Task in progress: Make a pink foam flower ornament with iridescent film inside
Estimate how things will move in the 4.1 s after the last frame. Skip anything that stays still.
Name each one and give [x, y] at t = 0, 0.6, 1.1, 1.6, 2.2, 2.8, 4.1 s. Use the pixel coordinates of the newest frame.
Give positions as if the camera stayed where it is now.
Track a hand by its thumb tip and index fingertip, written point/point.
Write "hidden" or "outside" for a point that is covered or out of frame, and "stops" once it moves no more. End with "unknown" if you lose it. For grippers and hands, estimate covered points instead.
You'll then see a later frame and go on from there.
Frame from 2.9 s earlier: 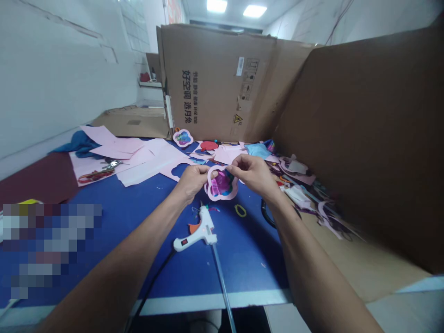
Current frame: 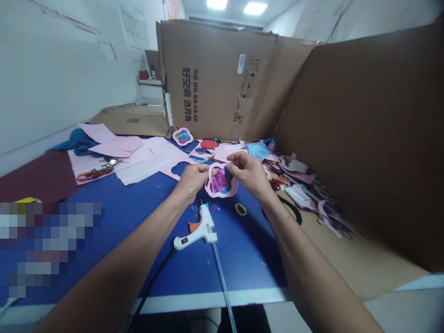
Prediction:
pink foam flower with iridescent film: [221, 180] [220, 180] [220, 183] [223, 174] [223, 175] [221, 178] [199, 159]
pink foam flower outline ring: [222, 180] [221, 181] [220, 183] [224, 175] [224, 176] [222, 178] [200, 160]
left hand: [223, 171]/[218, 176] [210, 162]/[213, 170] [222, 173]/[218, 175] [207, 164]/[216, 167] [218, 172]/[220, 171] [223, 174]/[220, 174] [195, 158]/[194, 158]
right hand: [226, 165]/[227, 162] [226, 166]/[225, 164] [225, 167]/[224, 165] [231, 163]/[233, 159] [230, 164]/[231, 161] [228, 165]/[229, 163] [239, 162]/[238, 161]

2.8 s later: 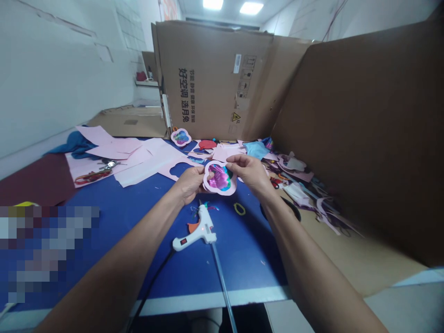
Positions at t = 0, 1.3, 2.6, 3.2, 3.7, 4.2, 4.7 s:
pink foam flower with iridescent film: [219, 178] [197, 159] [212, 163] [195, 150] [194, 149] [195, 155] [209, 174]
pink foam flower outline ring: [220, 179] [198, 160] [213, 166] [208, 165] [203, 165] [228, 154] [214, 190]
left hand: [221, 174]/[218, 174] [193, 158]/[192, 159] [210, 160]/[208, 161] [192, 151]/[190, 147] [190, 150]/[187, 147] [191, 152]/[188, 158] [213, 169]/[208, 175]
right hand: [225, 165]/[227, 163] [237, 162]/[236, 161] [222, 168]/[224, 169] [226, 155]/[223, 165] [214, 167]/[219, 173] [237, 158]/[237, 161] [227, 177]/[227, 180]

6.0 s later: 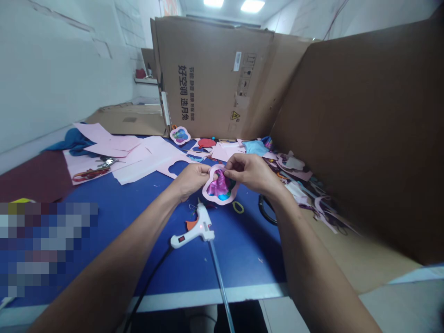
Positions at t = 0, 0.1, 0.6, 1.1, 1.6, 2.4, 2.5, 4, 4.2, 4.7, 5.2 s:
pink foam flower with iridescent film: [220, 185] [220, 185] [219, 185] [216, 184] [212, 175] [215, 178] [215, 178] [210, 175] [209, 172] [213, 176] [219, 178]
pink foam flower outline ring: [220, 185] [220, 185] [219, 186] [216, 184] [212, 176] [215, 179] [215, 179] [211, 176] [209, 174] [213, 177] [219, 178]
left hand: [224, 178]/[217, 183] [224, 179]/[217, 183] [218, 166]/[216, 176] [220, 170]/[216, 175] [213, 161]/[210, 166] [218, 165]/[213, 172] [218, 165]/[213, 172] [212, 158]/[207, 167] [208, 156]/[205, 164] [213, 159]/[210, 166] [220, 165]/[218, 166]
right hand: [223, 173]/[226, 174] [224, 172]/[227, 173] [224, 174]/[226, 168] [224, 166]/[226, 160] [224, 164]/[228, 162] [222, 164]/[226, 166] [222, 163]/[227, 166] [221, 158]/[224, 167] [213, 170]/[221, 175] [214, 164]/[218, 168] [217, 161]/[221, 166]

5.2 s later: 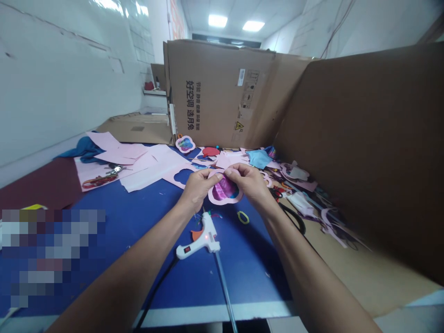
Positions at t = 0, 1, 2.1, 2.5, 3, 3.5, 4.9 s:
pink foam flower with iridescent film: [225, 188] [226, 180] [221, 183] [221, 184] [219, 188] [215, 180] [210, 174]
pink foam flower outline ring: [225, 188] [227, 181] [221, 184] [221, 185] [220, 189] [215, 181] [210, 175]
left hand: [227, 175]/[224, 176] [224, 174]/[219, 184] [219, 171]/[219, 175] [217, 169]/[217, 177] [221, 172]/[220, 177] [213, 166]/[211, 172] [204, 161]/[203, 169]
right hand: [224, 170]/[227, 176] [230, 165]/[232, 172] [225, 168]/[226, 174] [224, 169]/[225, 175] [220, 171]/[221, 176] [233, 161]/[228, 176] [207, 186]/[211, 193]

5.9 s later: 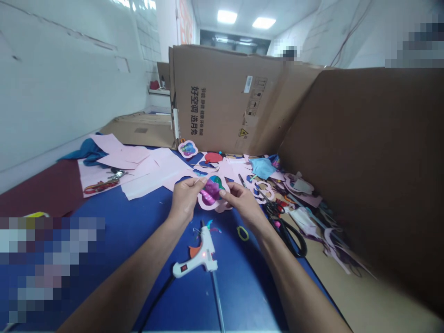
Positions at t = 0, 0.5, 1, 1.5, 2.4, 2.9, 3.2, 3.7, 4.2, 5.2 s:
pink foam flower with iridescent film: [212, 191] [221, 198] [221, 200] [223, 201] [225, 196] [224, 200] [224, 201] [223, 205] [216, 194] [212, 191]
pink foam flower outline ring: [213, 192] [221, 199] [221, 201] [223, 201] [225, 196] [224, 201] [224, 202] [223, 206] [217, 195] [213, 192]
left hand: [209, 177]/[208, 184] [220, 186]/[221, 192] [221, 187]/[223, 191] [225, 192]/[226, 191] [222, 187]/[226, 191] [223, 186]/[225, 188] [223, 187]/[224, 191] [226, 189]/[225, 192] [214, 180]/[211, 184] [210, 176]/[206, 181]
right hand: [218, 191]/[220, 192] [226, 185]/[226, 186] [223, 187]/[224, 190] [229, 185]/[229, 189] [234, 182]/[234, 186] [228, 185]/[229, 189] [228, 186]/[229, 190] [224, 189]/[226, 193] [232, 181]/[233, 198] [221, 195]/[228, 200]

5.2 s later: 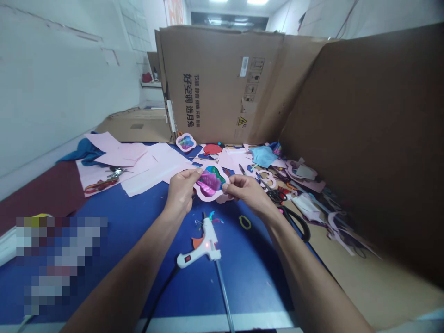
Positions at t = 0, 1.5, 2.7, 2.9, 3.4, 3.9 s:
pink foam flower with iridescent film: [211, 182] [224, 198] [228, 193] stops
pink foam flower outline ring: [212, 183] [224, 198] [228, 193] stops
left hand: [207, 167]/[205, 173] [222, 182]/[222, 186] [225, 181]/[221, 188] [220, 174]/[220, 185] [230, 186]/[226, 187] [224, 179]/[219, 184]
right hand: [220, 186]/[228, 190] [219, 184]/[223, 187] [226, 177]/[228, 180] stops

